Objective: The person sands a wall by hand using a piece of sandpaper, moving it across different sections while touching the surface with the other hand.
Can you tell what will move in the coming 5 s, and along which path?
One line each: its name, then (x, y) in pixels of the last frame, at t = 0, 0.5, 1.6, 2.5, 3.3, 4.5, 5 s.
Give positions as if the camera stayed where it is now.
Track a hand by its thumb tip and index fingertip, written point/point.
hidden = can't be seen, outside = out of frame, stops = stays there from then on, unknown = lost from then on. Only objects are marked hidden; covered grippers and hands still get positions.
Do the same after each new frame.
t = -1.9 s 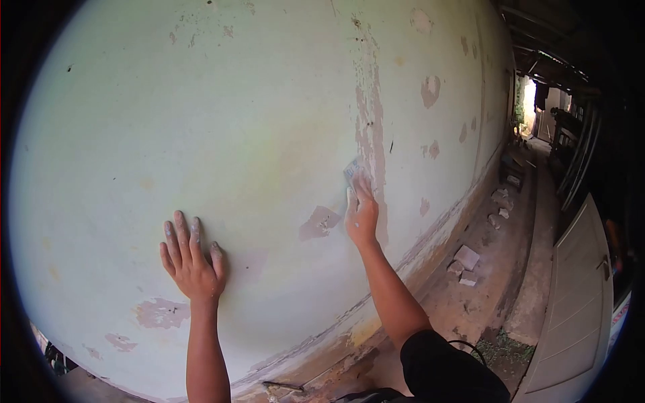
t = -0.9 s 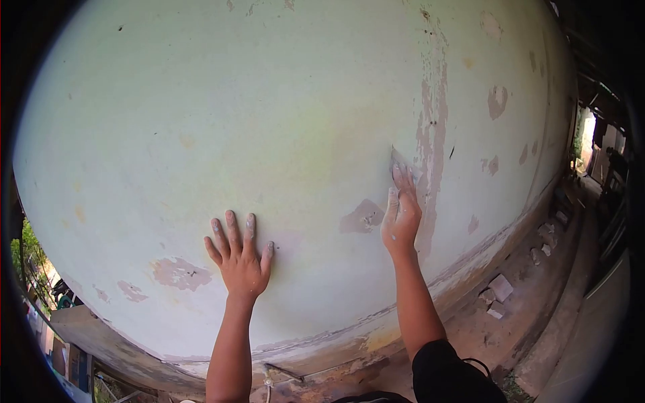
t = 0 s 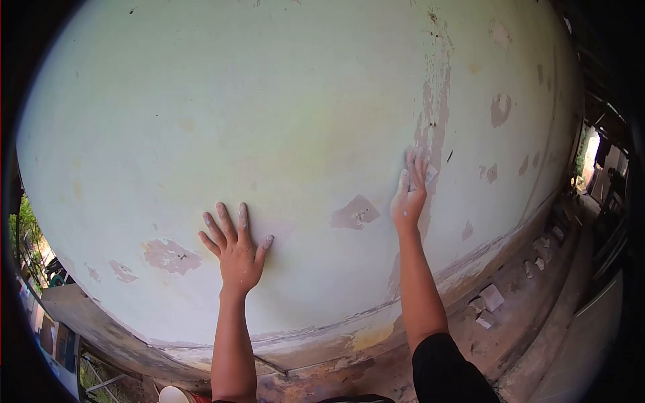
sandpaper sheet with blue print: (421, 171) (406, 145) (354, 200) (324, 217) (344, 208) (325, 233) (325, 223)
right hand: (398, 173)/(400, 151) (392, 164)/(380, 144) (338, 213)/(344, 187) (309, 224)/(327, 212) (328, 208)/(341, 198) (310, 236)/(321, 222) (311, 229)/(322, 215)

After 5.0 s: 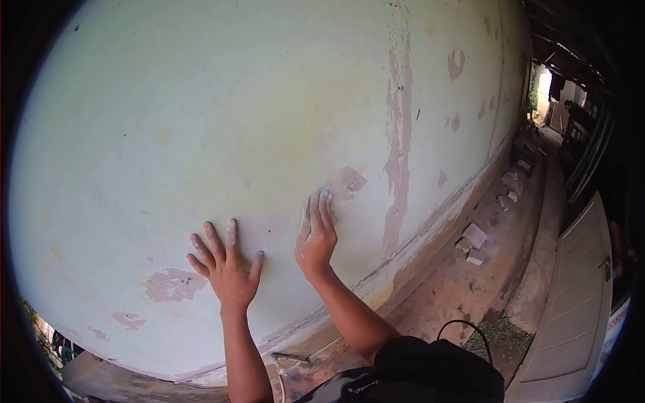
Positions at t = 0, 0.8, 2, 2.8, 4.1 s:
sandpaper sheet with blue print: (321, 201) (363, 202) (341, 214) (372, 185) (382, 152)
right hand: (309, 211)/(316, 195) (353, 209)/(358, 197) (332, 221)/(335, 206) (369, 192)/(373, 179) (369, 162)/(371, 145)

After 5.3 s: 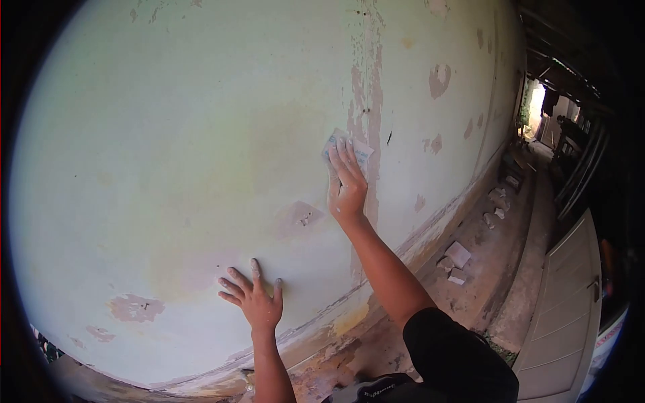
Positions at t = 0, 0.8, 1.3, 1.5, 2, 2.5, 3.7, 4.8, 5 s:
sandpaper sheet with blue print: (347, 152) (348, 216) (357, 154) (354, 162) (339, 205) (339, 182) (351, 180) (335, 158) (351, 207)
left hand: (278, 283)/(251, 261) (281, 279)/(247, 260) (283, 277)/(245, 260) (282, 277)/(244, 261) (283, 277)/(245, 261) (283, 274)/(247, 255) (278, 260)/(237, 246) unknown
right hand: (338, 170)/(331, 147) (338, 230)/(330, 215) (343, 171)/(337, 155) (334, 186)/(328, 165) (330, 225)/(309, 199) (317, 200)/(315, 169) (326, 184)/(326, 165) (320, 163)/(321, 145) (330, 217)/(328, 204)

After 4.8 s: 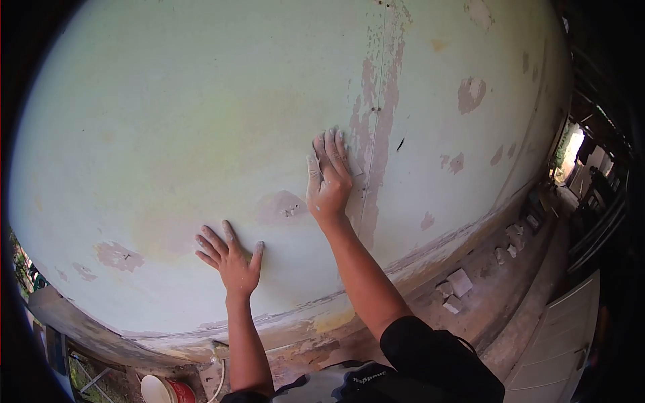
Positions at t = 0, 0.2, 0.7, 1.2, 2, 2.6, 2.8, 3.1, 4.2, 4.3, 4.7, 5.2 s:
sandpaper sheet with blue print: (331, 153) (345, 208) (339, 174) (335, 146) (343, 212) (346, 222) (340, 216) (354, 185) (329, 151) (327, 163) (322, 186) (338, 228)
right hand: (314, 156)/(318, 138) (321, 214)/(322, 200) (311, 180)/(312, 160) (306, 155)/(308, 133) (324, 221)/(326, 205) (329, 226)/(332, 213) (329, 213)/(334, 198) (335, 186)/(340, 169) (307, 165)/(308, 140) (308, 177)/(300, 152) (306, 193)/(296, 178) (327, 236)/(320, 223)

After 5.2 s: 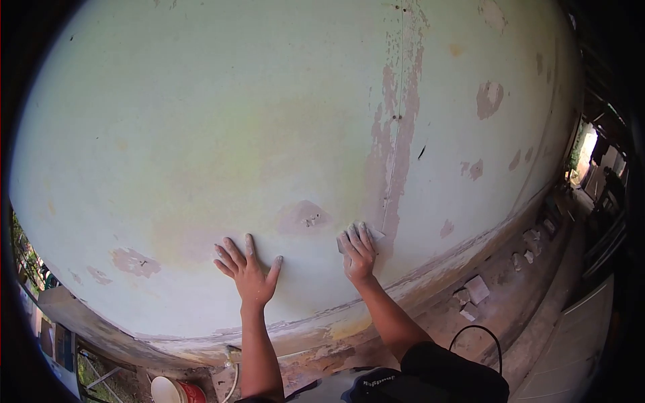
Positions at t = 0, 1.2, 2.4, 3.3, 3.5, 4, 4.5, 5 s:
sandpaper sheet with blue print: (359, 237) (360, 239) (364, 141) (346, 188) (364, 145) (360, 167) (347, 192) (315, 167)
right hand: (347, 245)/(340, 232) (345, 246)/(340, 233) (359, 159)/(334, 156) (349, 197)/(326, 194) (367, 165)/(346, 165) (365, 187)/(346, 187) (351, 204)/(332, 208) (321, 190)/(297, 186)

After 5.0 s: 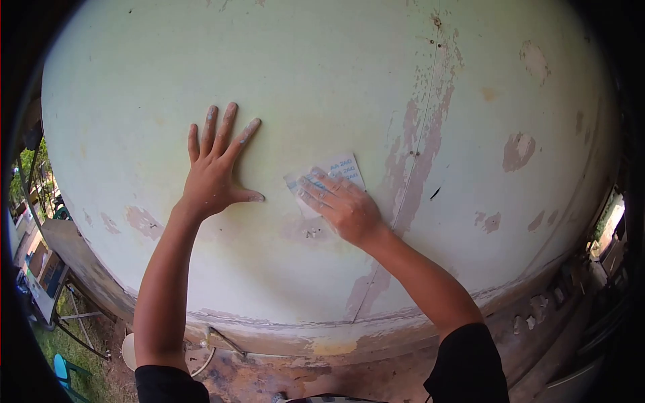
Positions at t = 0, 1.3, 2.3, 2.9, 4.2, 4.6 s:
sandpaper sheet with blue print: (326, 184) (364, 249) (338, 211) (335, 211) (338, 209) (328, 205)
right hand: (326, 206)/(305, 198) (348, 260)/(342, 247) (324, 228)/(311, 211) (331, 230)/(312, 217) (332, 221)/(313, 212) (322, 216)/(304, 209)

